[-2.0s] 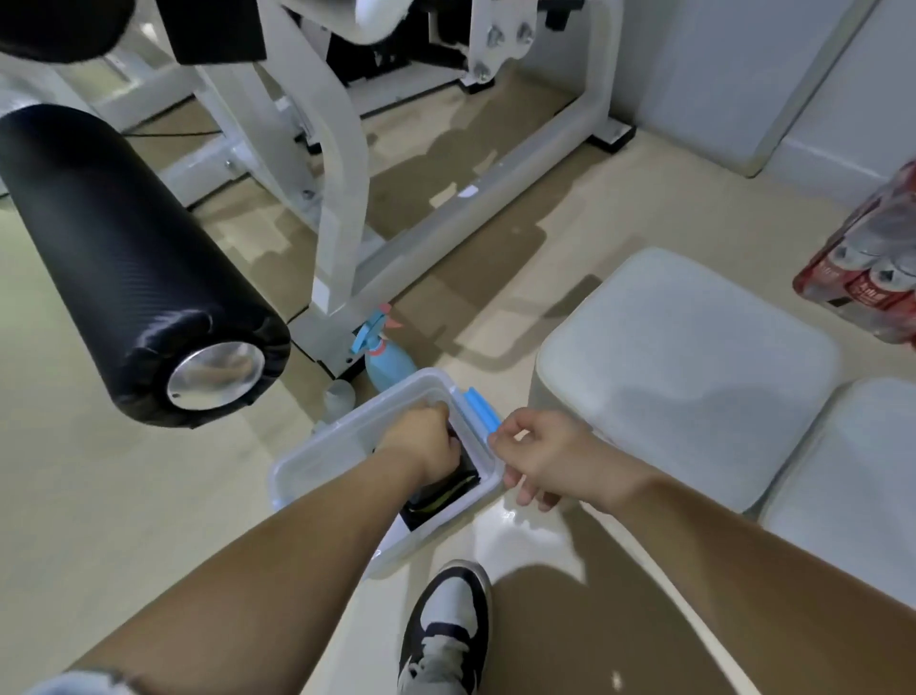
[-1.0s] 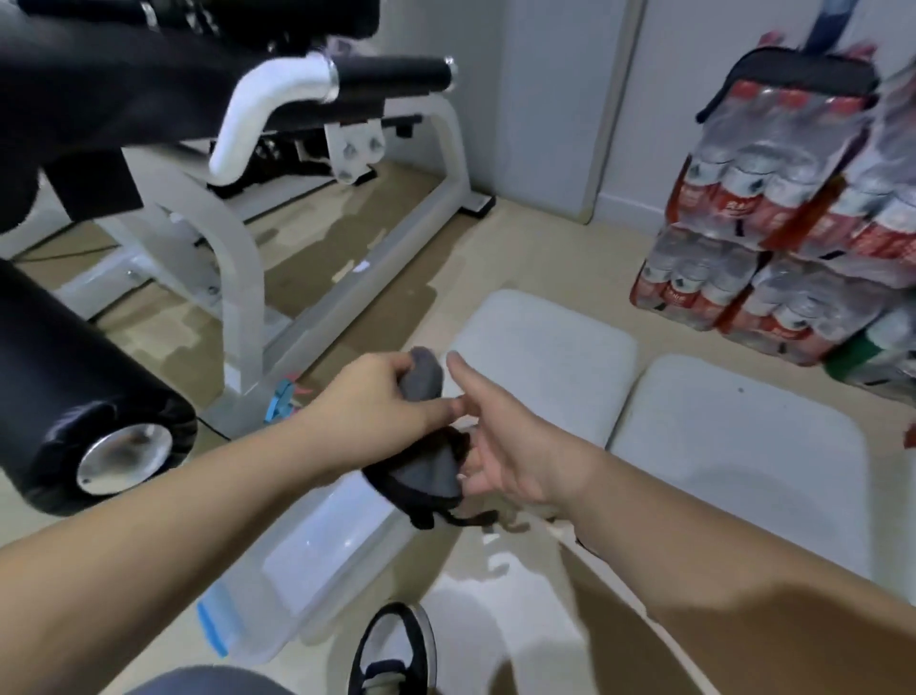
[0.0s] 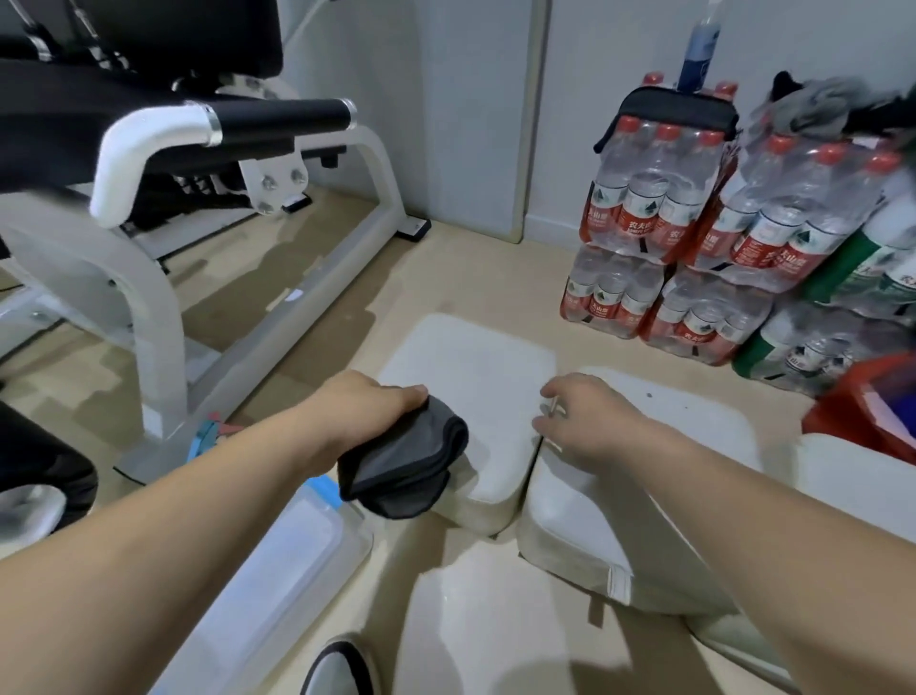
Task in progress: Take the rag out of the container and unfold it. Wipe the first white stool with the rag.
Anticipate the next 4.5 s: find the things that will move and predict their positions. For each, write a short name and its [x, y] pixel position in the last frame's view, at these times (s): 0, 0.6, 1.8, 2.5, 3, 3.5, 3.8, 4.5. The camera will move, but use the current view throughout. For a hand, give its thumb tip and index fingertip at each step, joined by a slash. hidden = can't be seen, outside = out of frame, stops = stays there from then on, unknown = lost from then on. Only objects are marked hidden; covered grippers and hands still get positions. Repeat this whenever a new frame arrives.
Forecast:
dark gray rag: [405, 459] [451, 406] [514, 405] [499, 413] [468, 404] [492, 338] [478, 433] [403, 363]
left hand: [428, 382]/[404, 416] [473, 407]/[452, 360] [529, 453]/[538, 422] [505, 457]/[512, 435] [472, 444]/[485, 414] [537, 356]/[532, 335] [477, 479]/[494, 457] [414, 378]/[412, 364]
right hand: [539, 417]/[547, 399] [530, 378]/[523, 375] [560, 372]/[541, 353] [555, 384]/[545, 363] [535, 371]/[536, 365] [559, 348]/[551, 361] [523, 368]/[547, 386] [528, 388]/[549, 388]

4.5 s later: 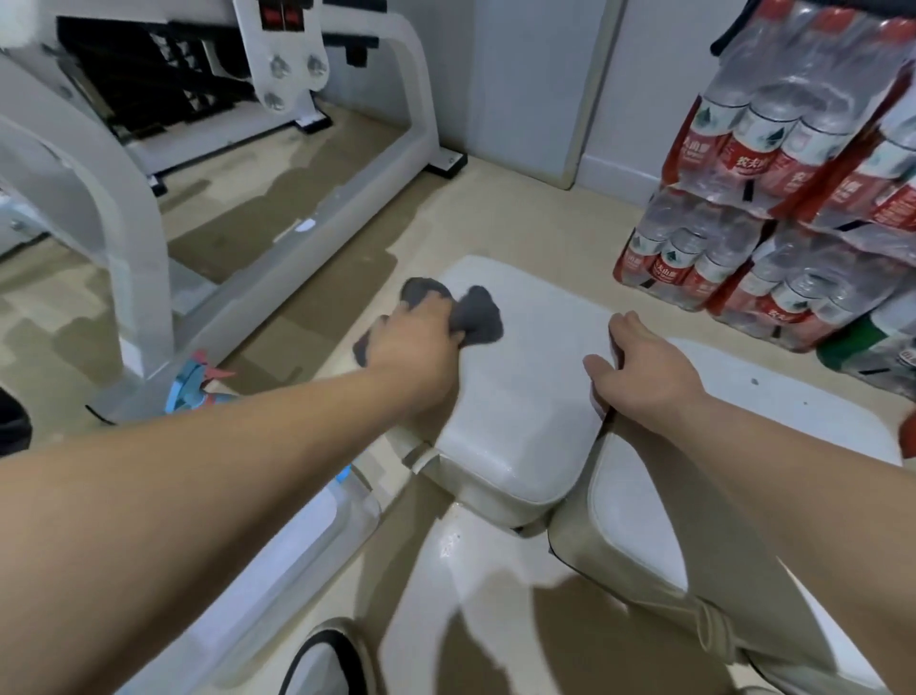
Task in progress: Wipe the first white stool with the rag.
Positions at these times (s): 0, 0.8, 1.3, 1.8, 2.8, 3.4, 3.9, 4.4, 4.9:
dark gray rag: [437, 312] [404, 537] [452, 399] [416, 208] [435, 300] [459, 254] [482, 326] [546, 342] [512, 260]
white cube stool: [508, 387] [481, 405] [453, 443] [469, 360] [493, 352] [483, 376] [483, 357] [492, 341] [492, 366]
left hand: [449, 332]/[446, 314] [457, 416]/[439, 465] [446, 335]/[451, 340] [432, 189]/[423, 169] [457, 309]/[444, 274] [477, 290]/[478, 241] [476, 336]/[473, 318] [581, 394]/[581, 351] [553, 299]/[547, 241]
right hand: [592, 357]/[621, 360] [516, 411]/[544, 379] [520, 369]/[538, 327] [550, 289]/[561, 268] [567, 292]/[572, 264] [554, 286]/[550, 267] [564, 275]/[547, 270] [596, 286]/[577, 293] [595, 280]/[565, 295]

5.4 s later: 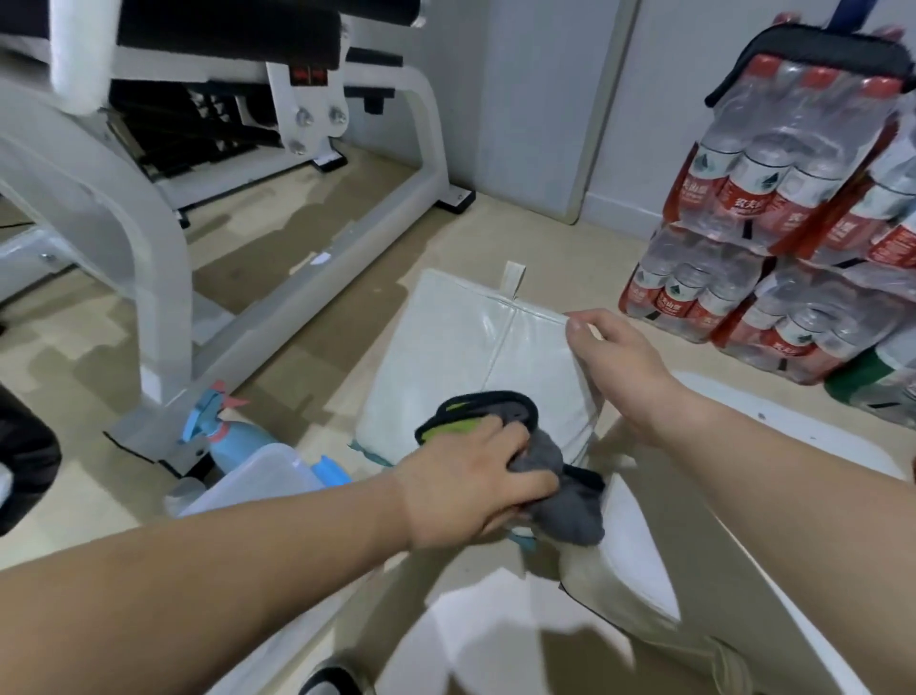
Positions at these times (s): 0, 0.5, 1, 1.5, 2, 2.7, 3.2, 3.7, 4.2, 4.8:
dark gray rag: [518, 456] [511, 421] [498, 308] [417, 431] [465, 299] [352, 321] [369, 365] [361, 446] [405, 407] [308, 336]
white cube stool: [479, 387] [480, 390] [489, 401] [478, 406] [484, 416] [463, 423] [467, 431] [470, 408] [474, 411] [465, 412]
left hand: [527, 498]/[542, 474] [507, 457]/[520, 436] [529, 314]/[518, 286] [400, 449]/[423, 426] [508, 306]/[494, 277] [340, 320]/[339, 301] [389, 338]/[383, 340] [416, 415]/[379, 425] [440, 400]/[414, 389] [337, 293]/[306, 306]
right hand: [568, 318]/[557, 327] [573, 319]/[562, 334] [589, 332]/[577, 349] [576, 321]/[560, 342] [576, 322]/[552, 339] [536, 330]/[550, 350] [537, 358]/[543, 363] [542, 487]/[571, 461] [433, 300]/[511, 259] [452, 311]/[507, 261]

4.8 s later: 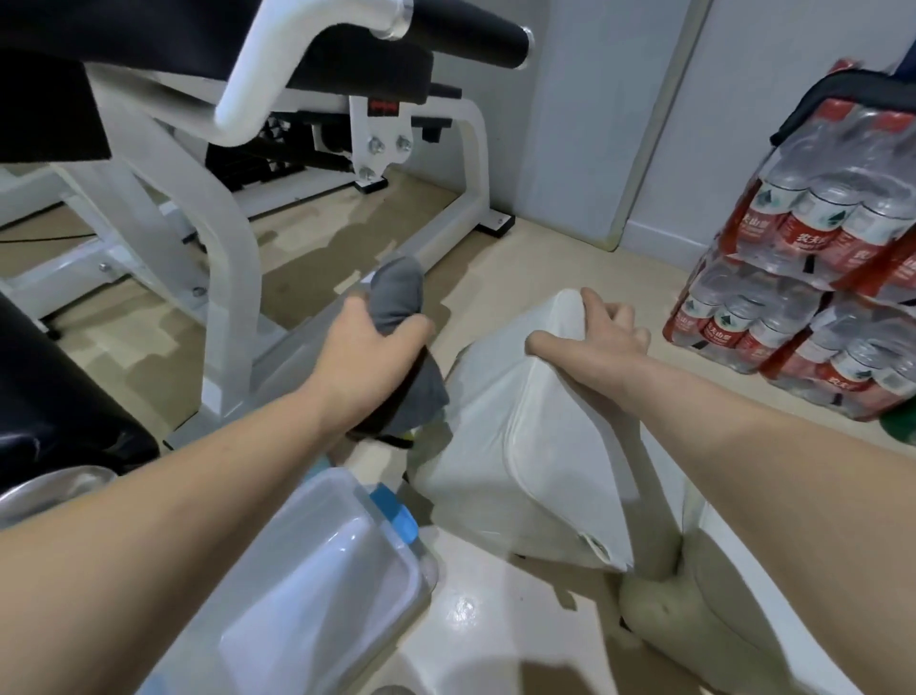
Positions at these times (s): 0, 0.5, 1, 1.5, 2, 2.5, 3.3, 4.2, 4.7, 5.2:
dark gray rag: [401, 358] [508, 345] [465, 347] [524, 313] [553, 325] [529, 348] [539, 280] [442, 362] [461, 341] [517, 288]
white cube stool: [537, 437] [550, 434] [551, 431] [558, 440] [559, 451] [566, 441] [549, 436] [535, 434] [532, 437] [543, 437]
left hand: [431, 317]/[401, 329] [490, 343]/[499, 346] [465, 315]/[465, 335] [550, 332]/[542, 334] [546, 362]/[530, 362] [521, 394]/[509, 393] [542, 290]/[522, 325] [444, 361]/[443, 379] [453, 352]/[452, 357] [519, 290]/[520, 294]
right hand: [531, 337]/[579, 289] [551, 314]/[593, 287] [557, 313]/[599, 286] [559, 308]/[593, 292] [563, 321]/[587, 292] [552, 304]/[591, 285] [559, 307]/[596, 290] [544, 311]/[578, 294] stops

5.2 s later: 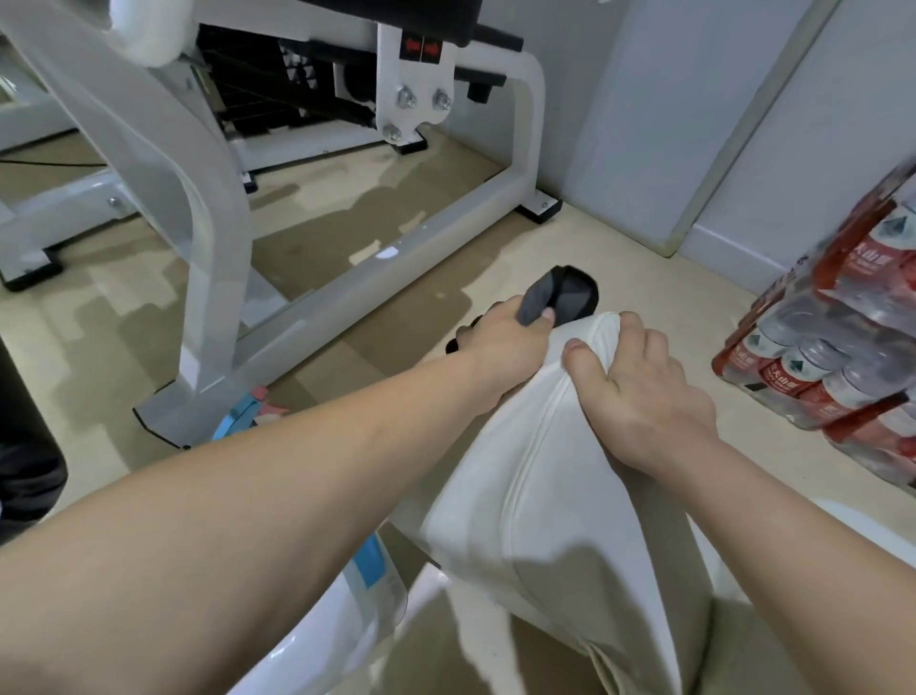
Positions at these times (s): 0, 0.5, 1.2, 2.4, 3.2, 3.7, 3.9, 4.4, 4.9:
dark gray rag: [550, 301] [431, 453] [516, 336] [546, 364] [551, 411] [511, 310] [557, 379] [545, 372] [584, 378]
white cube stool: [551, 494] [563, 505] [555, 487] [534, 450] [561, 430] [564, 454] [552, 474] [550, 469] [543, 463]
left hand: [551, 305]/[552, 307] [436, 478]/[430, 484] [569, 406]/[499, 361] [602, 419]/[533, 336] [540, 453]/[553, 410] [512, 286]/[511, 253] [565, 365]/[579, 307] [542, 391]/[581, 326] [603, 366]/[624, 298]
right hand: [577, 338]/[618, 317] [567, 341]/[615, 315] [671, 403]/[644, 451] [588, 337]/[630, 302] [631, 337]/[693, 325] [611, 347]/[673, 316] [602, 360]/[630, 325] [655, 331]/[632, 325] [646, 322]/[634, 328]

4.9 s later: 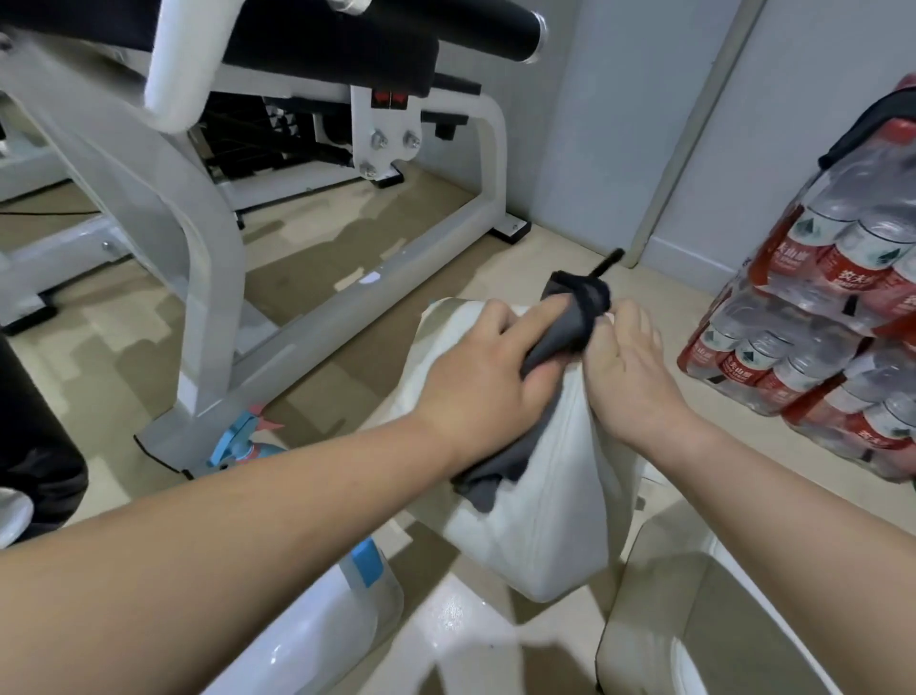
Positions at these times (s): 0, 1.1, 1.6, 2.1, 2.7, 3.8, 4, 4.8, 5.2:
dark gray rag: [541, 365] [556, 362] [473, 331] [410, 353] [422, 420] [480, 361] [466, 394] [532, 382] [578, 411]
white cube stool: [515, 447] [517, 435] [517, 441] [496, 442] [514, 430] [508, 471] [526, 454] [532, 446] [539, 441]
left hand: [555, 353]/[568, 295] [601, 420]/[601, 348] [514, 355]/[510, 329] [408, 300]/[393, 291] [430, 448]/[427, 408] [566, 406]/[519, 332] [549, 459]/[494, 377] [549, 425]/[544, 360] [618, 447]/[584, 423]
right hand: [592, 316]/[584, 323] [623, 313]/[604, 320] [574, 335]/[586, 318] [541, 332]/[553, 317] [576, 302]/[581, 297] [610, 334]/[584, 385] [619, 301]/[625, 332] [608, 315]/[619, 316] [647, 329]/[655, 328]

